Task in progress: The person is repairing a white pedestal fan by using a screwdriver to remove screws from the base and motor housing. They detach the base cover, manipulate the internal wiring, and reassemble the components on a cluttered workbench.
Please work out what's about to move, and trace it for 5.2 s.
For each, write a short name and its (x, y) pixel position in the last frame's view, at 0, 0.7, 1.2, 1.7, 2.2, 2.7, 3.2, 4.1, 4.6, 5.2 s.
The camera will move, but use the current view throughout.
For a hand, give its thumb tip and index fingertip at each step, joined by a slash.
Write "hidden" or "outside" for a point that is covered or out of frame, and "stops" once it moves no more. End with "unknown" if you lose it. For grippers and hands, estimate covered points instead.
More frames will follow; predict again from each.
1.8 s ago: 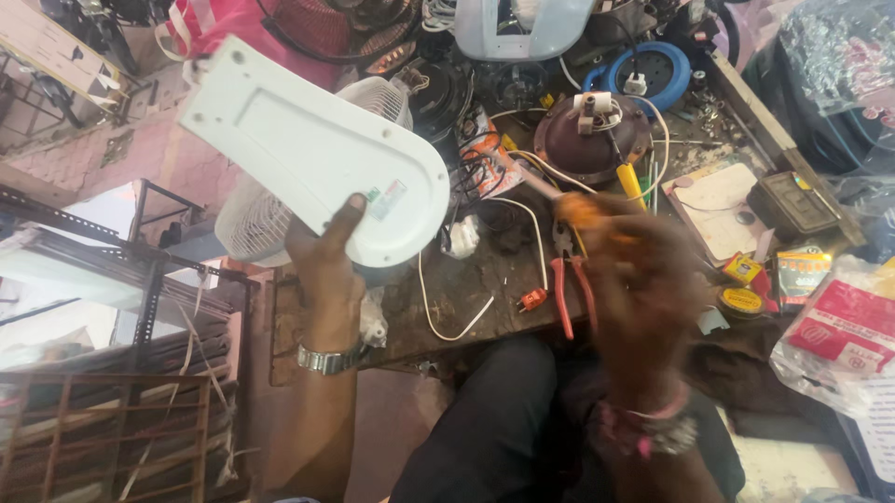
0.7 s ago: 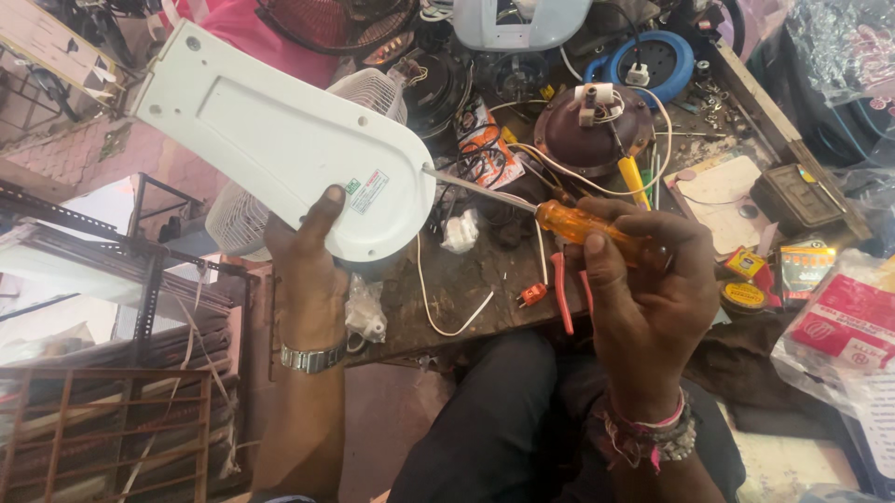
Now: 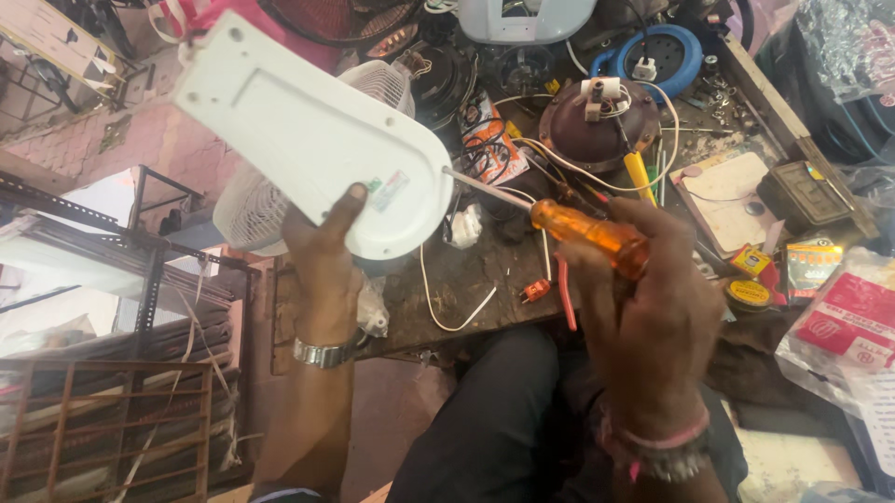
white pedestal fan: (313, 142) (333, 145) (335, 149) (337, 147) (333, 149) (334, 150) (331, 150) (337, 149) (339, 149) (347, 155)
orange-handled screwdriver: (545, 214) (549, 219) (559, 220) (559, 222) (568, 222) (552, 218) (575, 226) (571, 213) (575, 221) (578, 212)
left hand: (361, 193)/(338, 167) (379, 193)/(351, 166) (380, 195)/(354, 167) (382, 195)/(358, 167) (379, 195)/(356, 171) (380, 196)/(353, 168) (378, 195)/(352, 167) (384, 195)/(360, 170) (386, 195)/(362, 167) (403, 197)/(372, 167)
right hand: (577, 243)/(620, 213) (580, 249)/(615, 197) (604, 239)/(621, 205) (589, 249)/(621, 205) (596, 251)/(613, 232) (593, 243)/(599, 226) (618, 260)/(627, 241) (617, 220)/(646, 194) (624, 236)/(650, 212) (617, 221)/(645, 196)

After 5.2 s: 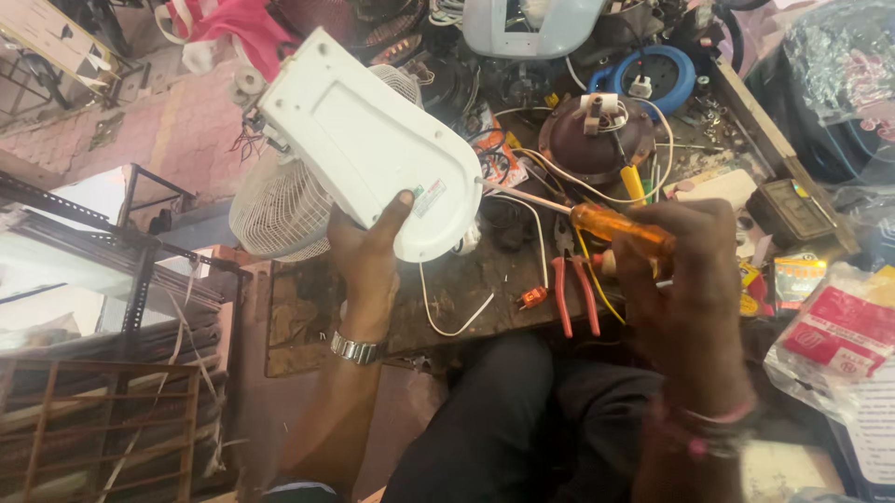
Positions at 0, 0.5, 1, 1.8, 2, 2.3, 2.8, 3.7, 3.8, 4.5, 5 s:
orange-handled screwdriver: (580, 215) (589, 220) (589, 220) (587, 222) (586, 219) (586, 222) (585, 229) (600, 223) stops
left hand: (406, 196)/(376, 167) (409, 194)/(373, 164) (410, 195)/(375, 165) (417, 201)/(384, 174) (414, 200)/(387, 175) (415, 200)/(383, 174) (410, 196)/(374, 165) (427, 209)/(395, 180) (425, 207)/(399, 182) (430, 206)/(397, 179) (425, 203)/(396, 174)
right hand: (617, 224)/(644, 202) (646, 224)/(658, 209) (639, 236)/(657, 223) (638, 231)/(654, 231) (628, 253)/(657, 220) (635, 231)/(656, 219) (628, 234)/(644, 233) (652, 226)/(672, 215) (644, 242)/(668, 209) (641, 245)/(659, 222) (642, 241)/(658, 218)

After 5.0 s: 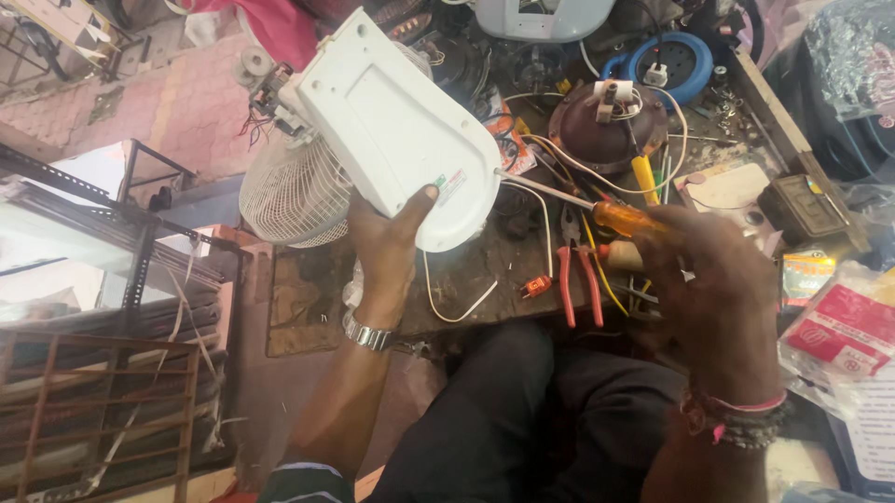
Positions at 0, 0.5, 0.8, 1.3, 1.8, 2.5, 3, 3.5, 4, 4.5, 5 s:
white pedestal fan: (368, 137) (370, 146) (375, 150) (377, 166) (370, 178) (374, 183) (374, 183) (383, 182) stops
orange-handled screwdriver: (601, 211) (603, 216) (606, 222) (651, 240) (574, 172) (551, 208) stops
left hand: (430, 189)/(401, 159) (435, 197)/(404, 170) (443, 203)/(408, 172) (469, 253)/(427, 225) (477, 279)/(439, 255) (490, 339)/(481, 326) (470, 309)/(463, 303) (476, 268)/(444, 223) (491, 256)/(477, 190) (478, 256)/(483, 202) (476, 253)/(483, 200)
right hand: (648, 234)/(664, 212) (643, 239)/(660, 218) (647, 237)/(658, 228) (691, 243)/(694, 239) (595, 193)/(589, 177) (569, 235)/(565, 222) (518, 268)/(521, 268) (529, 240)/(529, 231) (518, 249)/(517, 242) (519, 243)/(530, 238) (517, 245)/(520, 239)

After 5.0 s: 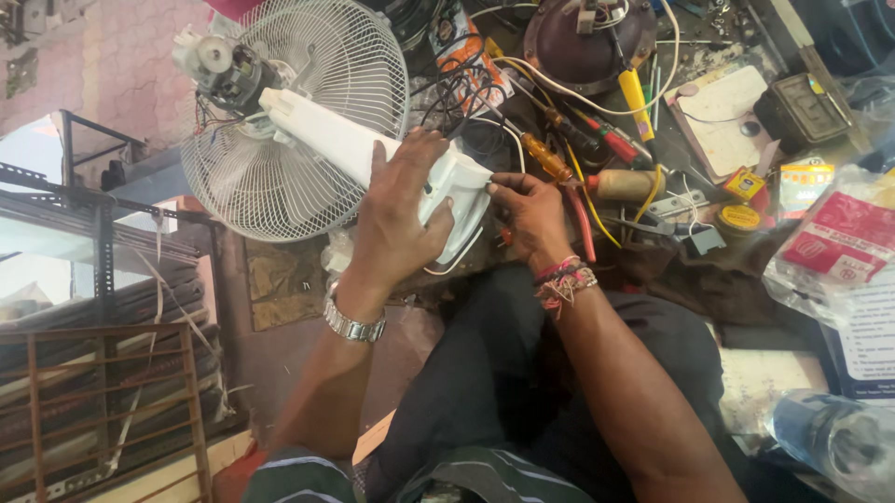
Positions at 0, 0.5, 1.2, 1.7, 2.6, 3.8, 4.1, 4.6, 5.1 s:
left hand: (444, 204)/(443, 143) (446, 203)/(413, 148) (452, 223)/(420, 148) (446, 222)/(419, 151) (443, 222)/(416, 152) (441, 224)/(417, 151) (441, 222)/(420, 154) (447, 229)/(420, 157) (443, 216)/(423, 160)
right hand: (489, 189)/(492, 182) (495, 182)/(496, 181) (438, 229)/(436, 218) (435, 227)/(437, 214) (429, 226)/(431, 216) (436, 223)/(443, 214) (430, 224)/(437, 217) (444, 233)/(440, 216) (540, 151)/(534, 139)

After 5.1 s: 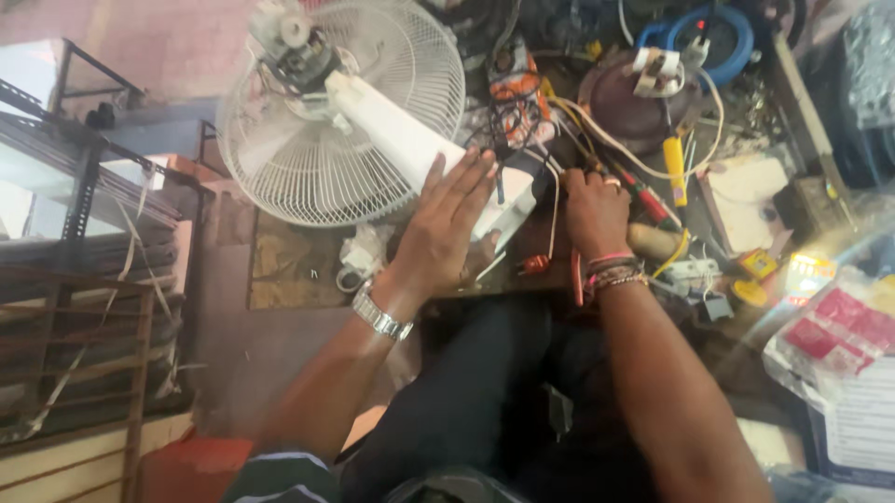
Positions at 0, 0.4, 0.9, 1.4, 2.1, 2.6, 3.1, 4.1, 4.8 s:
white pedestal fan: (380, 120) (379, 124) (380, 126) (381, 128) (379, 127) (379, 127) (383, 125) (362, 137) (364, 134)
orange-handled screwdriver: (562, 170) (641, 220) (616, 344) (623, 340) (625, 342) (624, 341) (624, 340) (609, 352) (618, 359)
left hand: (495, 230)/(492, 173) (505, 228)/(497, 167) (503, 232)/(500, 167) (503, 232)/(498, 170) (504, 234)/(499, 171) (503, 236)/(498, 170) (507, 230)/(501, 169) (496, 241)/(503, 183) (510, 240)/(505, 187)
right hand: (572, 191)/(569, 179) (638, 247)/(659, 221) (626, 382)/(646, 344) (635, 369)/(651, 333) (637, 372)/(655, 336) (639, 373)/(655, 335) (642, 377)/(659, 344) (639, 376)/(637, 358) (639, 399)/(667, 386)

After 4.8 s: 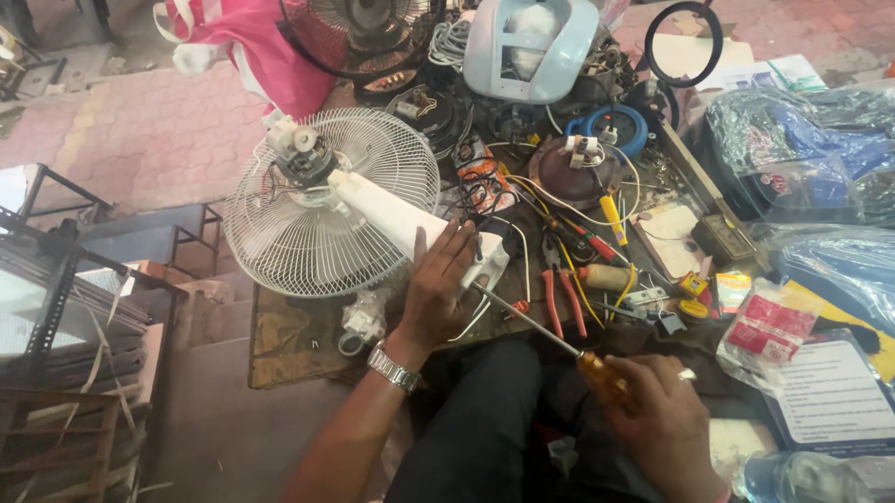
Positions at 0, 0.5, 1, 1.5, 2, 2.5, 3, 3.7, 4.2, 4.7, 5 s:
right hand: (603, 388)/(619, 369) (595, 392)/(607, 368) (591, 382)/(584, 374) (596, 366)/(584, 388) (594, 373)/(584, 389) (602, 373)/(582, 371) (592, 387)/(586, 368) (597, 393)/(602, 362) (608, 398)/(604, 363) (597, 379)/(599, 346) (589, 359)/(578, 360)

